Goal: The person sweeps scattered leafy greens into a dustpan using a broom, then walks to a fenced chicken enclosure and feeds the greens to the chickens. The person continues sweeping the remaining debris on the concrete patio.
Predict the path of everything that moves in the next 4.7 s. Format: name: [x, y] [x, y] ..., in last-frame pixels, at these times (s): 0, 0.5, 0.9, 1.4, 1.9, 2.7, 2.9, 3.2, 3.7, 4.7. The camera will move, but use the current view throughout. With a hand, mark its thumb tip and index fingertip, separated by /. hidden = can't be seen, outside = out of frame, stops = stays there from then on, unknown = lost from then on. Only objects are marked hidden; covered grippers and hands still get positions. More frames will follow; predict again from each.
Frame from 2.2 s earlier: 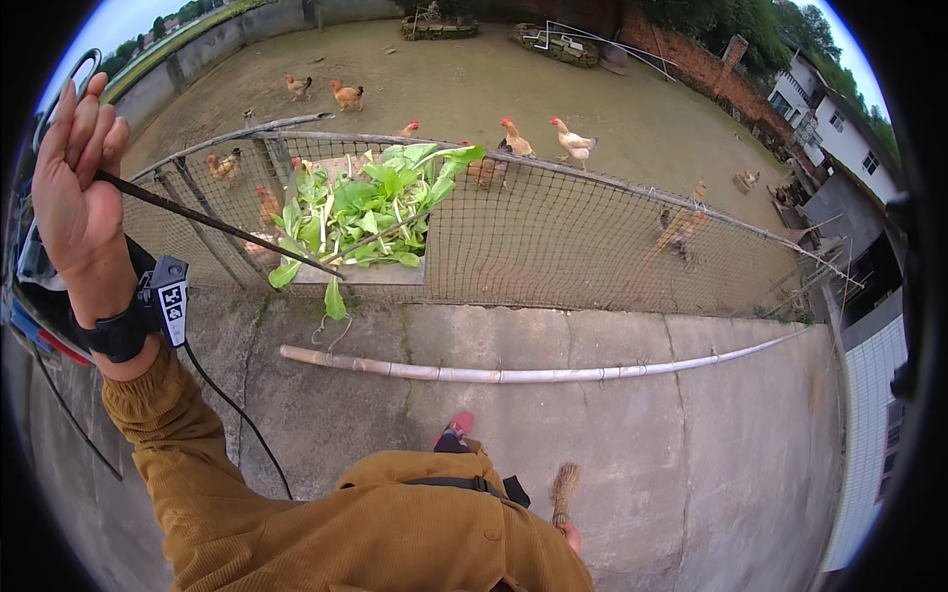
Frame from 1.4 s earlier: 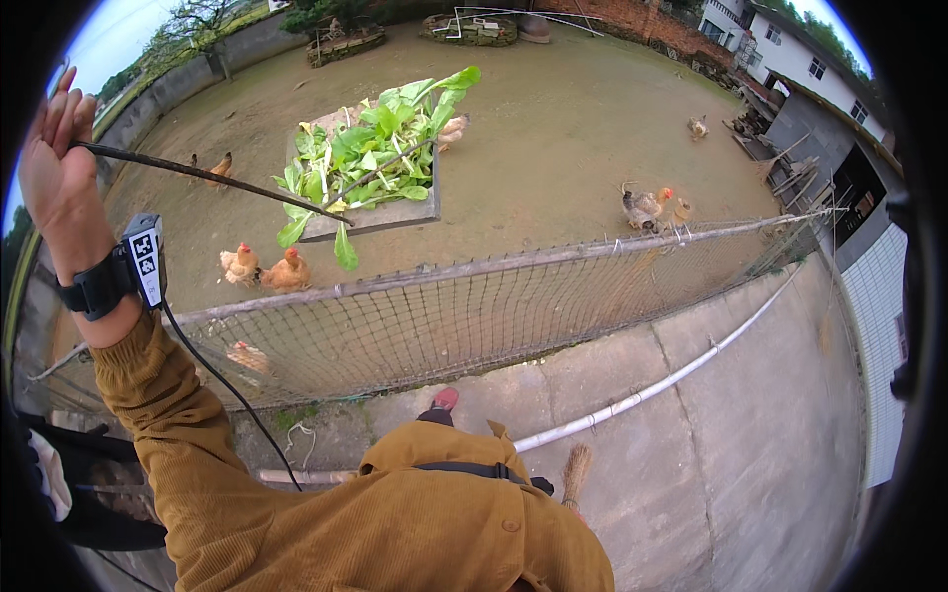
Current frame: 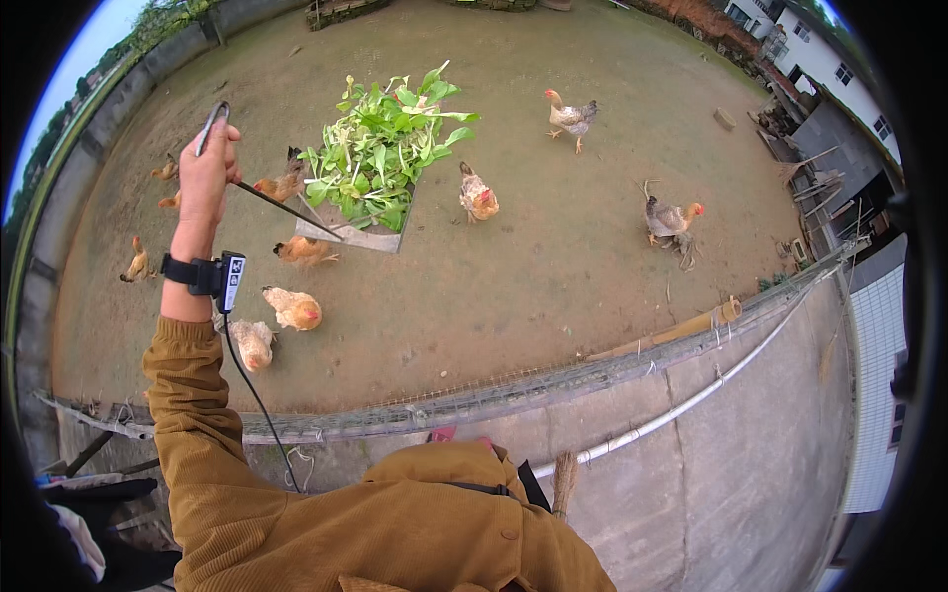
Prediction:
long-handled metal dustpan: [355, 200] [325, 331] [392, 263] [350, 346] [342, 290] [681, 554] hidden hidden outside outside
straw hand broom: [564, 482] [547, 483] [546, 487] [552, 483] [550, 485] [566, 551] outside outside outside outside
heap of leafy greens: [378, 148] [383, 258] [403, 254] [408, 248] [408, 248] [408, 248] [408, 248] [408, 248] [408, 248] hidden
left hand: [223, 123]/[235, 138] [281, 194]/[283, 209] [347, 162]/[350, 183] [349, 213]/[344, 228] [222, 221]/[230, 231] unknown
right hand: [553, 525]/[547, 529] [545, 514]/[538, 517] [543, 512]/[536, 515] [543, 522]/[536, 524] [542, 527]/[539, 527] [543, 589]/[545, 585] outside outside outside outside

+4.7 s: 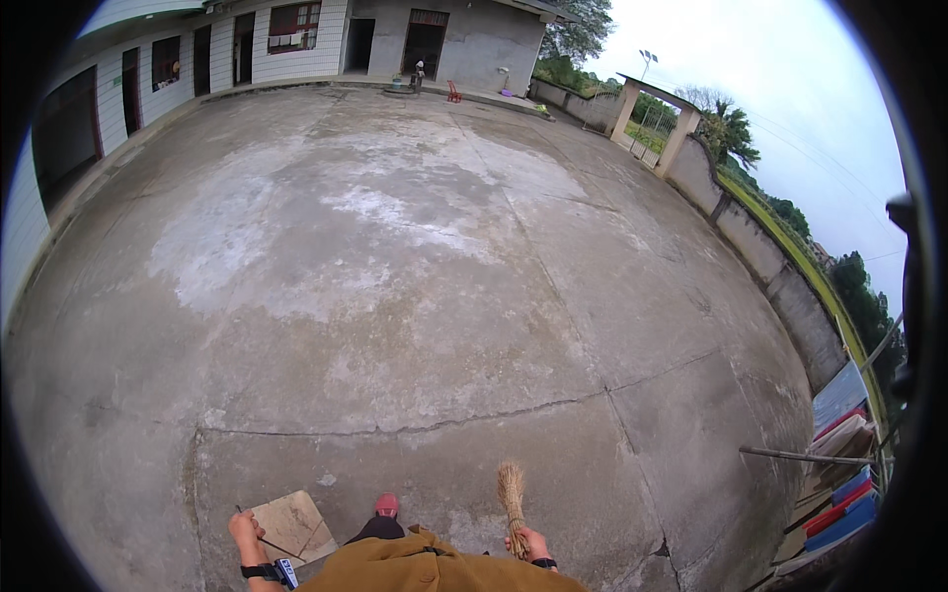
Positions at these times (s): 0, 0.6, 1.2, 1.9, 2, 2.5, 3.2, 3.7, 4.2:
long-handled metal dustpan: [290, 530] [384, 288] [440, 198] [464, 162] [467, 159] [494, 141] [505, 128] [502, 120] [500, 110]
straw hand broom: [512, 506] [556, 323] [553, 205] [542, 165] [542, 157] [555, 139] [546, 126] [545, 119] [536, 103]
left hand: [249, 510]/[246, 514] [341, 284]/[341, 287] [422, 187]/[422, 188] [448, 152]/[448, 152] [453, 148]/[452, 149] [476, 127]/[476, 127] [492, 116]/[492, 117] [490, 111]/[490, 112] [492, 106]/[492, 107]
right hand: [519, 530]/[512, 530] [545, 332]/[545, 336] [546, 213]/[545, 216] [538, 168]/[537, 171] [538, 160]/[537, 162] [544, 140]/[545, 142] [540, 126]/[539, 127] [542, 120]/[541, 121] [534, 106]/[535, 106]

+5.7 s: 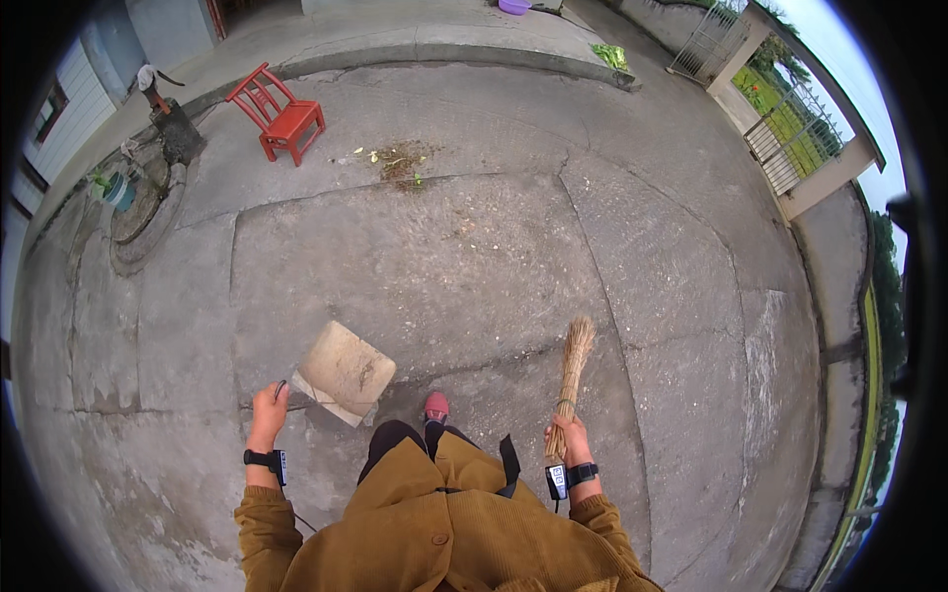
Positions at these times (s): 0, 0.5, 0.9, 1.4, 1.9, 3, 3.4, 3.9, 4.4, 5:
long-handled metal dustpan: [345, 371] [396, 209] [416, 184] [423, 180] [424, 180] [413, 193] [414, 198] [412, 201] [400, 194] [387, 177]
straw hand broom: [569, 388] [530, 229] [498, 209] [467, 235] [485, 210] [476, 231] [437, 243] [479, 259] [485, 229] [453, 195]
left hand: [287, 387]/[284, 395] [376, 224]/[370, 229] [403, 203]/[397, 206] [411, 190]/[406, 194] [414, 192]/[408, 195] [391, 209]/[384, 212] [389, 209]/[383, 214] [386, 211]/[381, 216] [379, 210]/[375, 215] [373, 189]/[369, 196]
right hand: [556, 418]/[560, 415] [532, 270]/[543, 259] [502, 240]/[514, 231] [478, 264]/[487, 258] [490, 244]/[498, 229] [480, 264]/[492, 254] [464, 266]/[469, 265] [457, 279]/[472, 282] [485, 260]/[495, 257] [486, 219]/[490, 212]

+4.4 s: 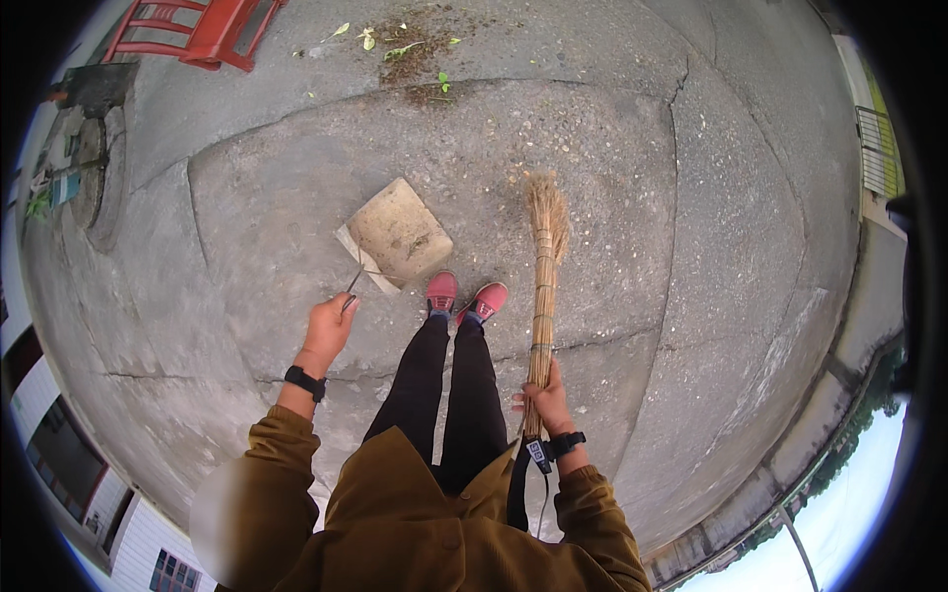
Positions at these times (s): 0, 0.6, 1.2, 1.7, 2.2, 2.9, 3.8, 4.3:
long-handled metal dustpan: [396, 235] [365, 208] [383, 106] [376, 83] [362, 86] [367, 71] [343, 79] [327, 92]
straw hand broom: [544, 292] [499, 224] [551, 109] [528, 79] [508, 67] [483, 25] outside outside
pile of dirt and leaf scraps: [415, 52] [415, 52] [415, 52] [415, 52] [415, 52] [394, 59] [402, 75] [402, 75]
left hand: [357, 301]/[352, 304] [337, 258]/[333, 268] [348, 155]/[344, 167] [365, 118]/[358, 130] [363, 134]/[357, 142] [355, 128]/[353, 139] [360, 123]/[357, 134] [362, 125]/[360, 134]
right hand: [526, 385]/[545, 355] [546, 336]/[558, 289] [550, 180]/[569, 155] [598, 151]/[594, 124] [581, 124]/[574, 98] [577, 52]/[558, 39] outside outside

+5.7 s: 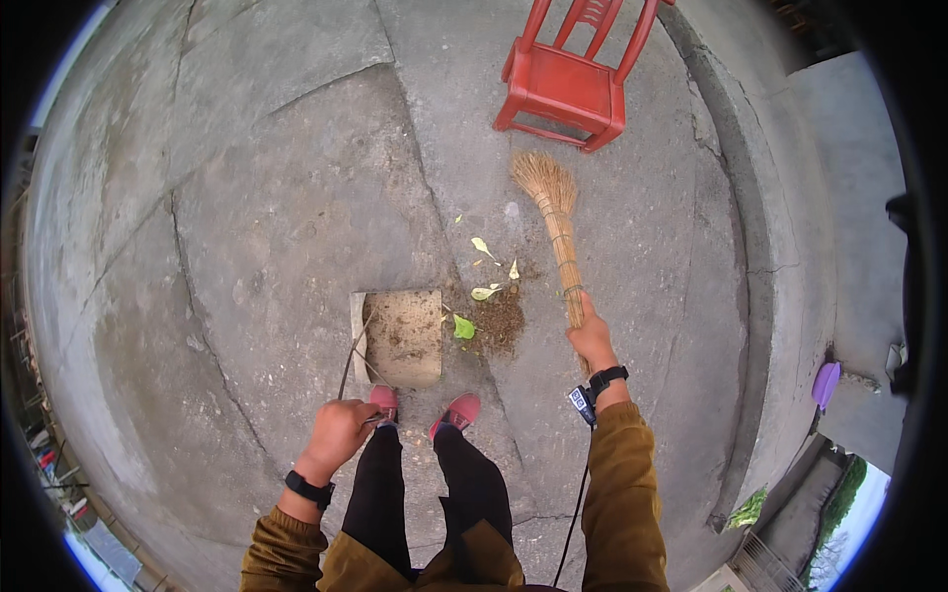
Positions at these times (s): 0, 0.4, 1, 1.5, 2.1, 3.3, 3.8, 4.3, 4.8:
long-handled metal dustpan: [398, 337] [403, 339] [421, 343] [413, 340] [410, 343] [394, 363] [381, 363] [392, 369] [377, 370]
straw hand broom: [564, 249] [572, 355] [542, 378] [548, 351] [514, 354] [496, 390] [446, 436] [444, 432] [518, 413]
pile of dirt and leaf scraps: [489, 314] [489, 314] [480, 328] [482, 324] [478, 328] [378, 349] [371, 342] [374, 343] [362, 343]
left hand: [378, 422]/[375, 414] [382, 418]/[379, 410] [383, 413]/[378, 405] [390, 414]/[384, 407] [398, 414]/[392, 408] [362, 418]/[358, 411] [351, 419]/[346, 412] [352, 421]/[349, 413] [327, 424]/[323, 416]
right hand: [572, 340]/[586, 300] [600, 459]/[610, 416] [568, 486]/[579, 445] [585, 439]/[590, 396] [566, 452]/[563, 413] [471, 484]/[502, 450] [452, 545]/[474, 509] [413, 524]/[438, 496] [474, 481]/[505, 456]

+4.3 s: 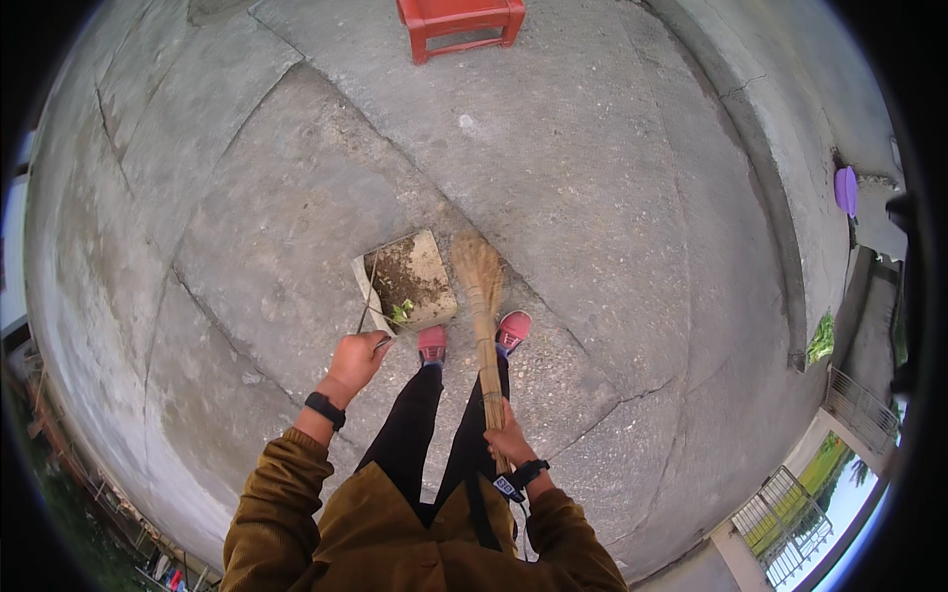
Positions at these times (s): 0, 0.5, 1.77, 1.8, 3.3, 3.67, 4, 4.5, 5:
long-handled metal dustpan: [406, 283] [393, 289] [369, 305] [371, 304] [341, 360] [333, 364] [328, 371] [317, 379] [316, 341]
straw hand broom: [486, 333] [544, 285] [531, 333] [540, 331] [454, 325] [456, 369] [404, 405] [405, 415] [412, 303]
pile of dirt and leaf scraps: [397, 289] [385, 295] [363, 310] [365, 309] [340, 360] [332, 366] [331, 372] [320, 381] [316, 347]
left hand: [390, 345]/[385, 340] [369, 356]/[364, 353] [344, 375]/[340, 371] [345, 373]/[341, 369] [315, 401]/[312, 400] [312, 419]/[309, 418] [312, 421]/[308, 419] [309, 432]/[306, 429] [299, 399]/[298, 399]
right hand: [492, 434]/[507, 398] [532, 367]/[551, 332] [532, 429]/[549, 395] [528, 423]/[546, 390] [463, 409]/[478, 371] [479, 462]/[495, 422] [447, 487]/[455, 449] [439, 490]/[452, 452] [442, 390]/[450, 346]

